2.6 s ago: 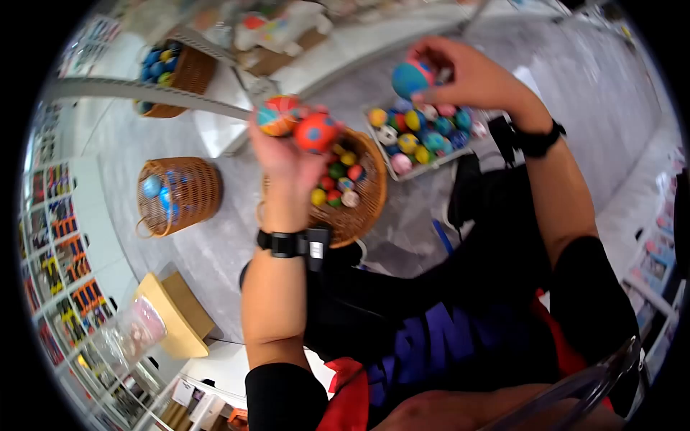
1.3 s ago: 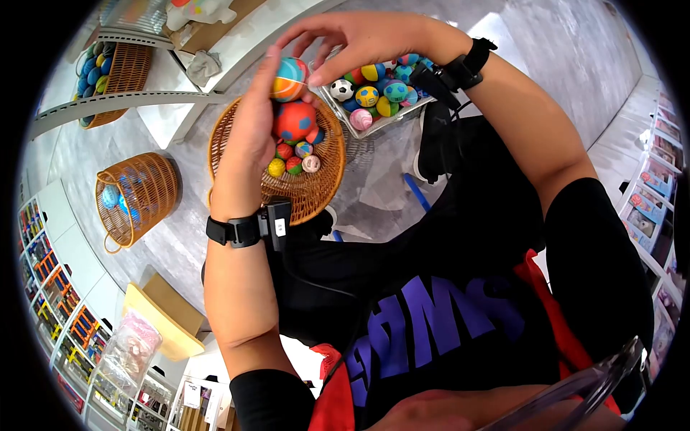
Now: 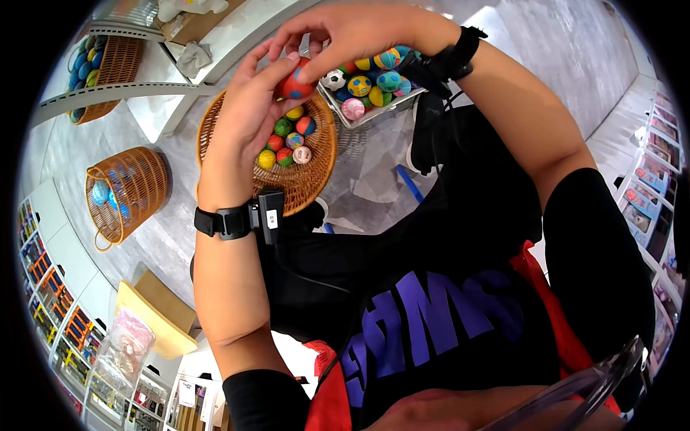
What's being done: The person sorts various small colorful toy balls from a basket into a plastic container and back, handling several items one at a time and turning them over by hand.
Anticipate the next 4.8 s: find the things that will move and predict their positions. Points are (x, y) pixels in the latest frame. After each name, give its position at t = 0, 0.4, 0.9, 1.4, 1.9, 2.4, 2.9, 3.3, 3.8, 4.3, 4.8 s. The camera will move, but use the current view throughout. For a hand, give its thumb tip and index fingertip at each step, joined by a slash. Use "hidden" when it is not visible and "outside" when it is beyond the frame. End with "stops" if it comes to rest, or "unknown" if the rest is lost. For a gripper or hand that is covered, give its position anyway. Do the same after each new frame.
red ball with blue dots: (295, 79) (342, 59) (330, 52) stops
left hand: (295, 52)/(287, 39) (288, 53)/(282, 48) (283, 72)/(284, 68) (243, 105)/(236, 111) (185, 167)/(182, 166) (174, 202)/(179, 197) (181, 184)/(175, 193) (182, 174)/(177, 184) (184, 172)/(180, 181) (177, 186)/(176, 189) (178, 178)/(180, 186)
right hand: (310, 77)/(284, 59) (353, 74)/(330, 50) (366, 61)/(353, 49) (290, 31)/(302, 22) (210, 177)/(228, 159) (242, 139)/(244, 130) (278, 134)/(264, 116) (282, 156)/(279, 126) (285, 156)/(281, 128) (281, 160)/(294, 142) (268, 174)/(285, 154)

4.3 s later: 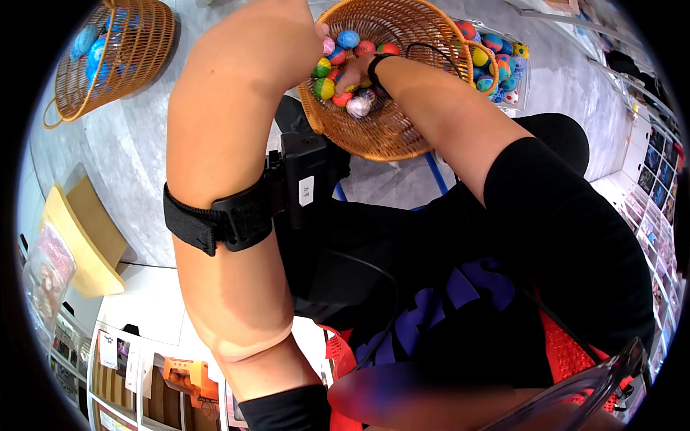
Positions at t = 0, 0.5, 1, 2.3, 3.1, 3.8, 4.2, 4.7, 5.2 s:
yellow and blue ball: hidden (348, 94) (363, 97) (401, 113) (413, 112) (592, 124) hidden hidden hidden
yellow and green ball: hidden hidden hidden hidden hidden (529, 74) (537, 67) (484, 47) (451, 50)
white ball with dark stripes: (358, 107) (358, 107) (358, 107) hidden (370, 107) hidden hidden (500, 62) (491, 71)
left hand: (324, 27)/(288, 34) (331, 20)/(297, 35) (336, 18)/(301, 31) (359, 15)/(318, 22) (365, 16)/(325, 19) (591, 81)/(567, 19) (565, 58)/(559, 37) (487, 59)/(499, 36) (455, 64)/(459, 38)
right hand: (338, 94)/(351, 83) (332, 100)/(349, 90) (350, 108)/(367, 99) (401, 132)/(401, 123) (389, 125)/(367, 106) (584, 46)/(561, 36) (608, 62)/(600, 58) (504, 75)/(498, 64) (500, 77)/(498, 68)

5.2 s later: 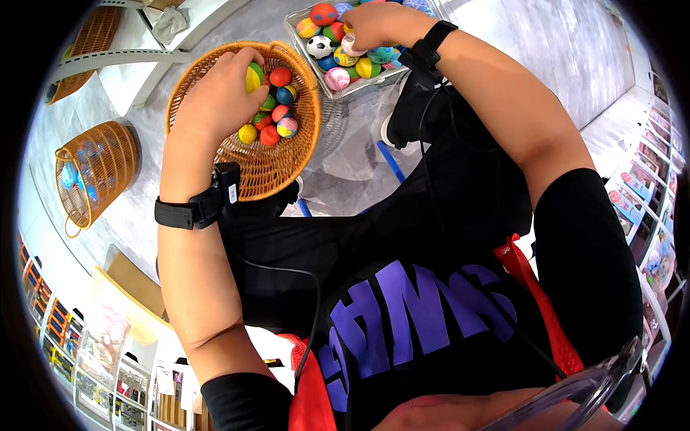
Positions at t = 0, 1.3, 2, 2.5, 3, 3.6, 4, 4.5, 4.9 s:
yellow and green ball: (252, 78) (251, 87) (250, 93) (269, 74) (296, 60) (347, 76) (347, 81) stops
white ball with dark stripes: (351, 44) (329, 38) stops
left hand: (262, 87)/(256, 59) (261, 98)/(252, 73) (261, 102)/(252, 74) (282, 88)/(282, 45) (299, 81)/(313, 28) (265, 64)/(259, 58) (249, 80)/(238, 79) outside/(335, 430) outside
right hand: (356, 45)/(360, 35) (363, 21)/(372, 17) (411, 35)/(413, 30) (355, 25)/(362, 17) (307, 79)/(298, 55) (357, 82)/(345, 61) (359, 80)/(343, 67) (352, 63)/(341, 54) (307, 31)/(312, 25)

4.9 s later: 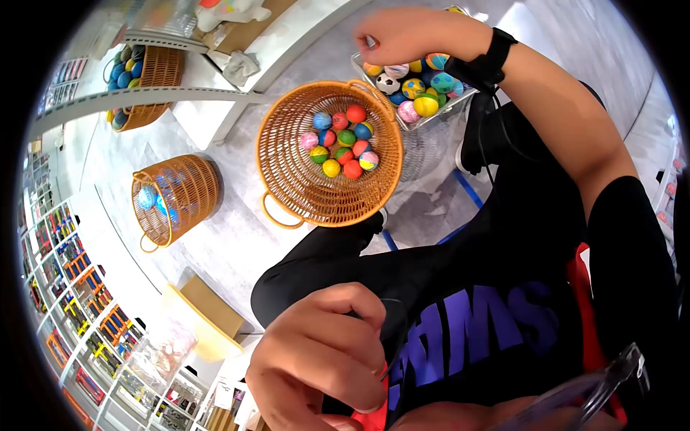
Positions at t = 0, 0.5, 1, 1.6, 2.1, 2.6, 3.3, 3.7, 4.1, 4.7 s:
left hand: outside/(350, 423) (136, 369)/(117, 360) (190, 421)/(181, 408) (202, 388)/(192, 372) (231, 413)/(219, 404) outside outside unknown
right hand: (377, 57)/(380, 51) (189, 133)/(182, 131) unknown

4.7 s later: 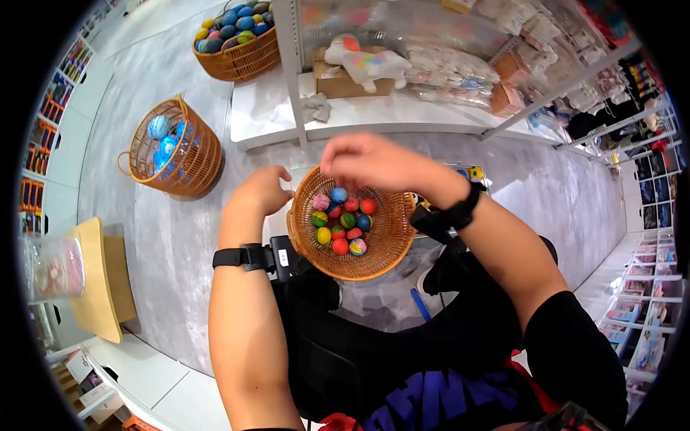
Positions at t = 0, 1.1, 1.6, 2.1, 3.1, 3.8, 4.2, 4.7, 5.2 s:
red and green ball: hidden hidden hidden hidden hidden (385, 171) (427, 160) (464, 142) (432, 209)
pink and white patterned ball: (320, 203) hidden hidden hidden hidden (402, 203) (446, 191) (408, 167) (393, 189)
left hand: (293, 191)/(285, 176) (293, 208)/(296, 201) (300, 210)/(298, 201) (307, 207)/(302, 196) (320, 200)/(316, 198) (383, 136)/(387, 155) (461, 184)/(437, 149) (420, 175)/(410, 156) (396, 198)/(395, 175)
right hand: (334, 168)/(333, 173) (334, 233)/(333, 229) (347, 254)/(351, 246) (340, 247)/(344, 243) (321, 267)/(328, 262) (396, 148)/(373, 182) (450, 146)/(425, 166) (473, 153)/(469, 130) (443, 207)/(431, 192)

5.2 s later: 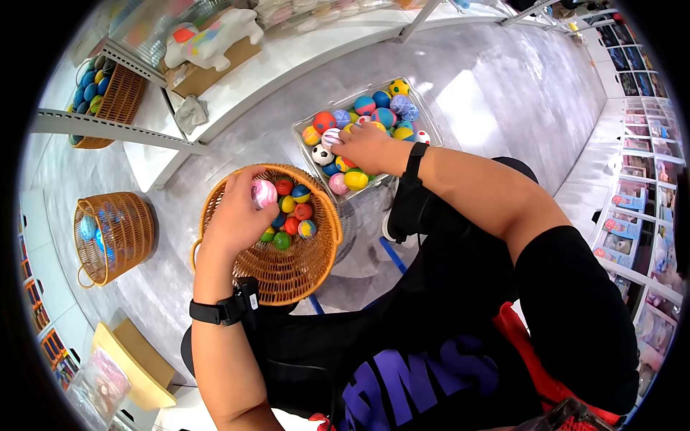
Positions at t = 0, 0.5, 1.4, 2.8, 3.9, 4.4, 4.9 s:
round wicker basket with handles: (268, 235) (268, 235) (268, 235) (267, 238) (235, 201) (231, 203) (225, 199)
pink and white patterned ball: (262, 194) (288, 171) (386, 101) (352, 114) stops
left hand: (271, 201)/(262, 171) (284, 162)/(291, 157) (285, 187)/(282, 187) (205, 257)/(209, 252) (186, 254)/(171, 229) (186, 250)/(176, 229) (184, 241)/(175, 222)
right hand: (359, 157)/(337, 146) (316, 177)/(278, 147) (394, 104)/(391, 86) (289, 213)/(283, 186) (283, 179)/(277, 172) (253, 252)/(248, 226) (255, 216)/(249, 197)

